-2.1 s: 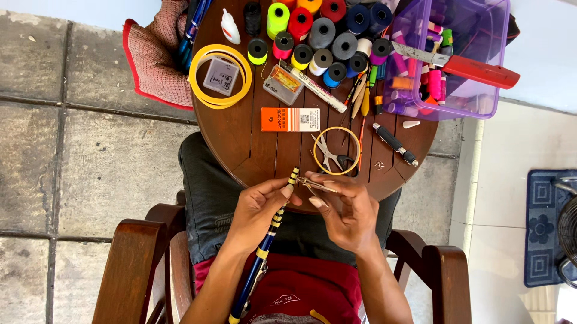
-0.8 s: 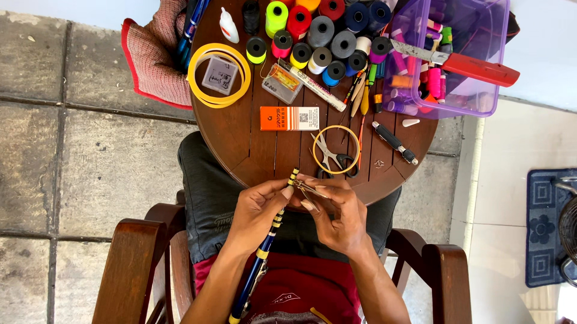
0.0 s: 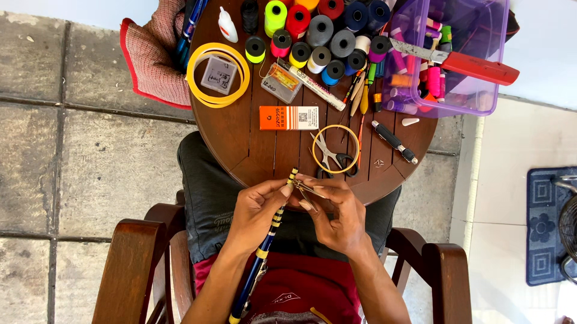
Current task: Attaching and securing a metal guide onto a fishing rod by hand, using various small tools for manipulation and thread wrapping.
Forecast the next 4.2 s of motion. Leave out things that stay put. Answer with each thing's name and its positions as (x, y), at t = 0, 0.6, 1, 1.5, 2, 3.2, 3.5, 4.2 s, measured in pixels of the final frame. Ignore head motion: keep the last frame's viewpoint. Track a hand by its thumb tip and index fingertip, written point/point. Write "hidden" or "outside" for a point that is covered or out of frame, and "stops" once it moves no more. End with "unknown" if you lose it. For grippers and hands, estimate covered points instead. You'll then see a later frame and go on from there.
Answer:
blue telescopic fishing rod with yellow bands: (265, 245) (267, 245) (272, 241) (273, 238) (273, 237) (264, 239) (264, 239) (253, 238)
metal nail clipper: (310, 190) (385, 179) (422, 171) (405, 174) (403, 175) (396, 173) (357, 146) (321, 119)
left hand: (291, 189)/(298, 180) (293, 191)/(301, 181) (298, 191)/(301, 178) (295, 190)/(295, 176) (296, 191)/(297, 169) (280, 178)/(291, 170) (284, 183)/(290, 173) (271, 179)/(279, 169)
right hand: (301, 200)/(314, 189) (375, 190)/(398, 176) (415, 177)/(436, 168) (395, 181)/(415, 170) (390, 182)/(409, 171) (390, 182)/(407, 174) (350, 156)/(367, 144) (312, 128)/(322, 116)

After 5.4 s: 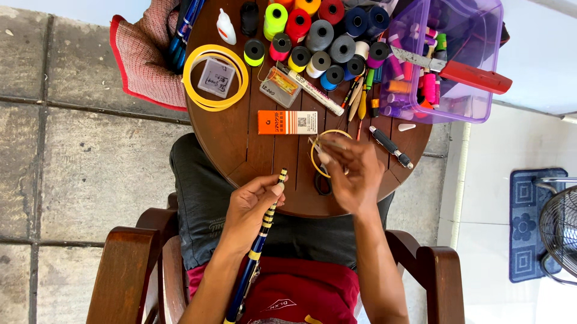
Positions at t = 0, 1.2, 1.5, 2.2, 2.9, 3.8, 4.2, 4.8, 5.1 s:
blue telescopic fishing rod with yellow bands: (258, 245) (273, 250) (273, 250) (272, 250) (273, 249) (273, 251) (274, 252) (273, 251) (283, 256)
metal nail clipper: (330, 148) (320, 194) (320, 195) (319, 195) (319, 195) (352, 197) (354, 195) (364, 191) (343, 174)
left hand: (280, 190)/(284, 177) (300, 195)/(303, 183) (301, 194)/(303, 184) (299, 192)/(303, 182) (299, 189)/(303, 182) (300, 195)/(303, 187) (302, 197)/(305, 187) (305, 192)/(305, 190) (318, 201)/(319, 199)
right hand: (322, 157)/(336, 141) (313, 207)/(330, 195) (312, 206)/(329, 195) (312, 205)/(328, 195) (311, 205)/(328, 197) (340, 211)/(366, 197) (345, 208)/(368, 188) (358, 198)/(355, 187) (332, 184)/(336, 174)

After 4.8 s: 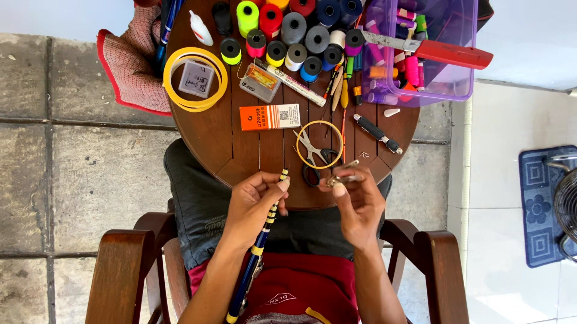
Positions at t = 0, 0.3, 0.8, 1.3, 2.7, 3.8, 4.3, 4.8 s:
blue telescopic fishing rod with yellow bands: (260, 244) (269, 249) (273, 248) (273, 250) (262, 245) stops
metal nail clipper: (343, 178) (324, 164) (323, 161) (324, 159) (356, 86) (308, 140) (340, 84) (316, 115)
left hand: (287, 184)/(289, 182) (301, 192)/(303, 190) (303, 195)/(306, 194) (304, 197)/(305, 196) (284, 177)/(296, 177) (279, 184)/(285, 168) (282, 186)/(287, 168) (277, 183)/(286, 166)
right hand: (337, 185)/(334, 175) (314, 174)/(317, 164) (310, 172)/(313, 159) (306, 174)/(315, 155) (331, 104)/(346, 83) (288, 160)/(302, 136) (314, 104)/(331, 82) (298, 139)/(310, 116)

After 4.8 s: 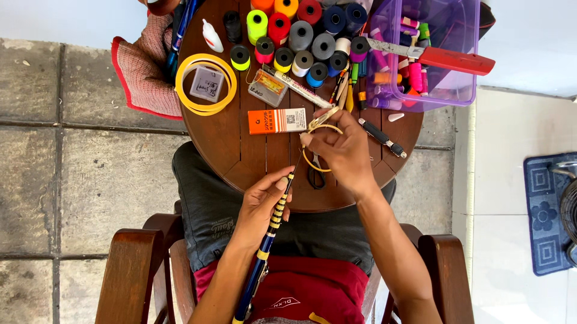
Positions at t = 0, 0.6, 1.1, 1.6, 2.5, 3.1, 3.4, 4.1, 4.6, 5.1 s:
metal nail clipper: (323, 118) (382, 22) (338, 85) (319, 124) (343, 88) (335, 103) (383, 36) (328, 97) (314, 142) (348, 151)
left hand: (284, 184)/(292, 168) (291, 191)/(299, 171) (284, 187)/(292, 169) (283, 185)/(291, 167) (287, 190)/(295, 172) (286, 188)/(293, 169) (293, 193)/(301, 173) (280, 187)/(287, 170) (279, 184)/(285, 169) (286, 186)/(292, 173)
right hand: (305, 141)/(317, 119) (351, 43)/(370, 25) (316, 103)/(330, 85) (302, 144)/(312, 126) (318, 106)/(334, 86) (313, 123)/(327, 103) (351, 57)/(372, 39) (304, 118)/(318, 94) (300, 158)/(307, 142) (355, 146)/(343, 147)

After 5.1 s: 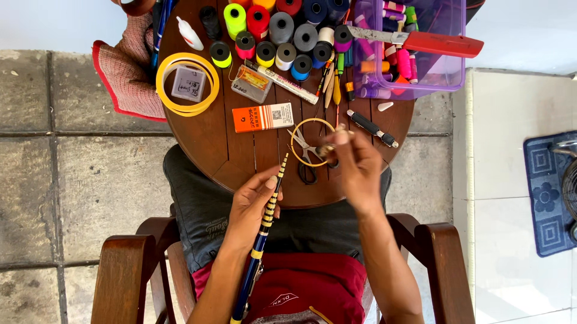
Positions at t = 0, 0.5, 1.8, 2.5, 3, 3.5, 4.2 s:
metal nail clipper: (335, 144) (385, 157) (380, 156) (380, 155) (380, 155) (381, 154) (366, 141)
right hand: (342, 139)/(330, 141) (385, 161)/(404, 146) (373, 164)/(392, 152) (376, 161)/(393, 151) (376, 162)/(393, 153) (376, 162)/(392, 152) (360, 151)/(378, 138)

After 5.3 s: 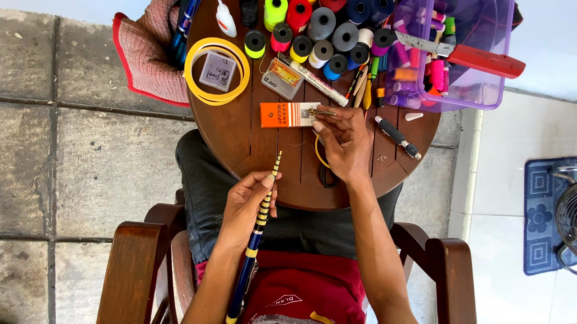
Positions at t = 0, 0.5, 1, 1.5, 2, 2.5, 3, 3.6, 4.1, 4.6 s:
blue telescopic fishing rod with yellow bands: (255, 240) (256, 241) (265, 237) (270, 240) (271, 240) (271, 240) (270, 240) (271, 240) (272, 241) (277, 241)
metal nail clipper: (324, 113) (324, 115) (349, 143) (321, 179) (319, 181) (318, 181) (317, 182) (316, 182) (362, 176) (421, 175)
left hand: (272, 180)/(281, 175) (273, 181)/(281, 174) (285, 178)/(293, 169) (295, 183)/(300, 169) (298, 182)/(301, 169) (297, 181)/(300, 170) (294, 178)/(298, 170) (294, 179)/(298, 172) (297, 181)/(301, 174) (303, 186)/(305, 174)
right hand: (316, 124)/(329, 114) (315, 126)/(327, 114) (340, 155)/(360, 140) (315, 192)/(337, 182) (313, 192)/(334, 182) (311, 191)/(332, 184) (308, 193)/(328, 184) (307, 192)/(328, 185) (352, 190)/(376, 176) (433, 180)/(427, 172)

